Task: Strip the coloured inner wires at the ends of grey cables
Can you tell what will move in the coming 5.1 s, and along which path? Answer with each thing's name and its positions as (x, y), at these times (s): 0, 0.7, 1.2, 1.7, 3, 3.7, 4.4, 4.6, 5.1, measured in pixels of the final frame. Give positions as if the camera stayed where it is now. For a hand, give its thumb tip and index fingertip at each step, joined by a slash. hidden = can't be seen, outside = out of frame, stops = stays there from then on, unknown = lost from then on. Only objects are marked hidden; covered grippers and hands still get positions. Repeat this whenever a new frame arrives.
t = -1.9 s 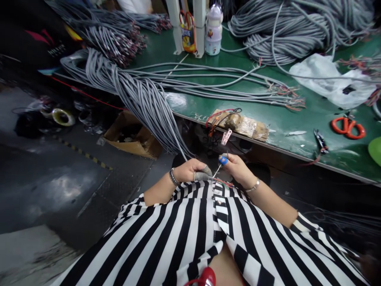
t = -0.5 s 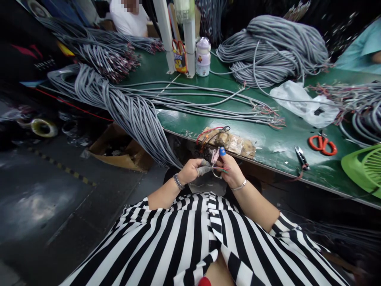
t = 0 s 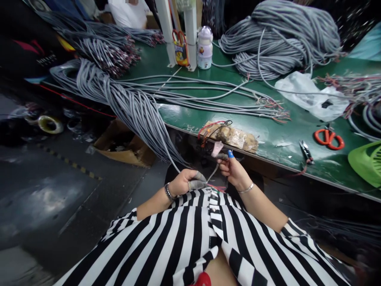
grey cable with coloured inner wires: (171, 160) (207, 161) (210, 164) (168, 161) (171, 163) (148, 154) (157, 155) stops
small thin metal hand tool: (225, 156) (222, 147) (224, 148) (218, 164) (217, 175) (228, 153) (220, 172) (218, 173) (219, 164)
left hand: (205, 186)/(205, 185) (207, 163)/(206, 163) (211, 168)/(209, 168) (204, 186)/(203, 184) (206, 181)/(203, 186) (204, 166)/(205, 162) (205, 174)/(206, 171) (205, 176)/(205, 174) (206, 186)/(205, 183)
right hand: (228, 149)/(221, 159) (222, 141)/(217, 153) (225, 140)/(215, 153) (218, 164)/(215, 167) (213, 180)/(213, 183) (228, 146)/(221, 159) (217, 179)/(215, 176) (213, 179)/(214, 177) (213, 167)/(218, 172)

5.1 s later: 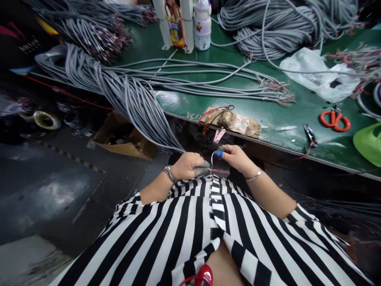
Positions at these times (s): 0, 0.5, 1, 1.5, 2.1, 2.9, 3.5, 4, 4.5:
grey cable with coloured inner wires: (160, 145) (162, 146) (157, 142) (167, 138) (167, 140) (162, 145) (166, 145) (158, 151) (154, 111)
small thin metal hand tool: (221, 150) (219, 154) (230, 137) (225, 133) (228, 134) (224, 133) (225, 132) (227, 141) (291, 119)
left hand: (209, 172)/(207, 170) (208, 173)/(208, 169) (204, 149)/(205, 145) (212, 146)/(212, 143) (214, 150)/(213, 149) (209, 155)/(210, 151) (211, 155)/(211, 152) (199, 164)/(201, 163) (191, 116)/(194, 111)
right hand: (216, 154)/(221, 159) (212, 159)/(216, 161) (228, 130)/(221, 143) (224, 124)/(222, 138) (227, 127)/(221, 139) (221, 129)/(220, 139) (225, 124)/(218, 136) (227, 136)/(224, 144) (280, 113)/(270, 117)

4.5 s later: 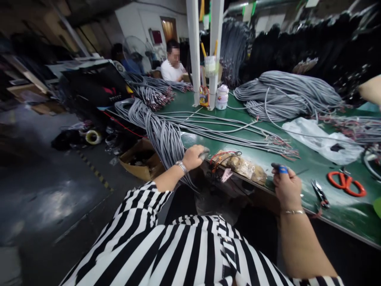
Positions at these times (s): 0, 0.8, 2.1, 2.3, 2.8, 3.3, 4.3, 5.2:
grey cable with coloured inner wires: (179, 146) (198, 122) hidden hidden hidden hidden hidden hidden
grey cable with coloured inner wires: hidden hidden (180, 179) (178, 177) (177, 178) (181, 178) (184, 173) (188, 173)
small thin metal hand tool: (293, 172) (289, 172) (224, 203) (224, 206) (222, 201) (224, 205) (209, 209) (233, 203)
left hand: (205, 154)/(208, 151) (200, 123)/(195, 125) (215, 206)/(212, 203) (213, 204)/(213, 201) (211, 204)/(211, 204) (211, 199)/(213, 197) (200, 184)/(199, 188) (192, 191)/(192, 198)
right hand: (282, 166)/(274, 167) (274, 166)/(271, 167) (220, 205)/(217, 209) (217, 207)/(215, 202) (216, 202)/(216, 204) (219, 210)/(220, 210) (211, 209)/(211, 213) (245, 204)/(242, 207)

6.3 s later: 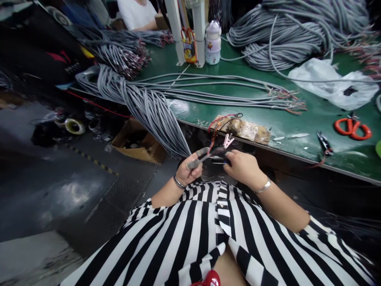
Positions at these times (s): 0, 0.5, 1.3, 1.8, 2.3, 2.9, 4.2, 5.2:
small thin metal hand tool: (220, 163) (210, 162) (244, 152) (227, 170) (244, 150) (235, 141) (235, 145) (233, 140)
left hand: (198, 159)/(206, 153) (194, 162)/(203, 153) (210, 181)/(213, 178) (216, 177)/(219, 174) (212, 174)/(216, 170) (220, 152)/(221, 148) (213, 174)/(216, 170) (218, 156)/(220, 150)
right hand: (227, 163)/(229, 163) (208, 165)/(206, 153) (236, 159)/(240, 163) (220, 174)/(228, 179) (238, 145)/(239, 155) (235, 134)/(229, 146) (236, 137)/(227, 147) (233, 133)/(225, 144)

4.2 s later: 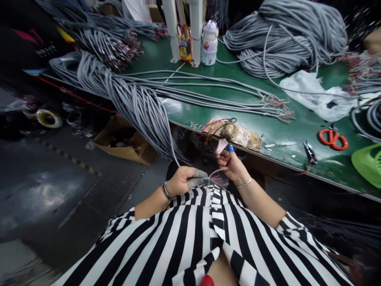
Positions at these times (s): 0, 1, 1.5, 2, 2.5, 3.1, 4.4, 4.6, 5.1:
grey cable with coloured inner wires: (173, 154) (173, 150) (174, 149) (169, 155) (165, 157) (175, 151) (176, 138) stops
small thin metal hand tool: (228, 151) (226, 146) (227, 145) (228, 152) (224, 167) (234, 168) (227, 146) stops
left hand: (204, 181)/(208, 177) (210, 161)/(212, 156) (212, 161)/(215, 156) (197, 178)/(200, 173) (203, 175)/(206, 172) (206, 167)/(204, 168) (215, 155)/(207, 158) stops
right hand: (229, 142)/(220, 152) (227, 139)/(218, 148) (228, 138)/(218, 148) (229, 145)/(221, 155) (220, 171)/(218, 166) (222, 169)/(218, 168) (227, 138)/(222, 150) stops

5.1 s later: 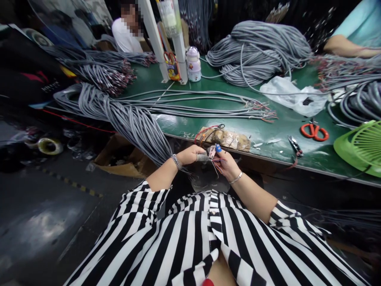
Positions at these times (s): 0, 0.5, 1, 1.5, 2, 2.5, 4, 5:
grey cable with coloured inner wires: (170, 149) (169, 149) (171, 154) (168, 165) (171, 166) (172, 160) (173, 160) (176, 157)
small thin metal hand tool: (218, 150) (218, 150) (218, 150) (239, 172) (220, 174) (221, 151) (217, 151) (222, 150)
left hand: (210, 160)/(204, 163) (210, 161)/(203, 165) (201, 172)/(202, 171) (195, 187)/(198, 186) (197, 193)/(198, 193) (206, 168)/(205, 168) (204, 169)/(204, 169) (210, 163)/(207, 167)

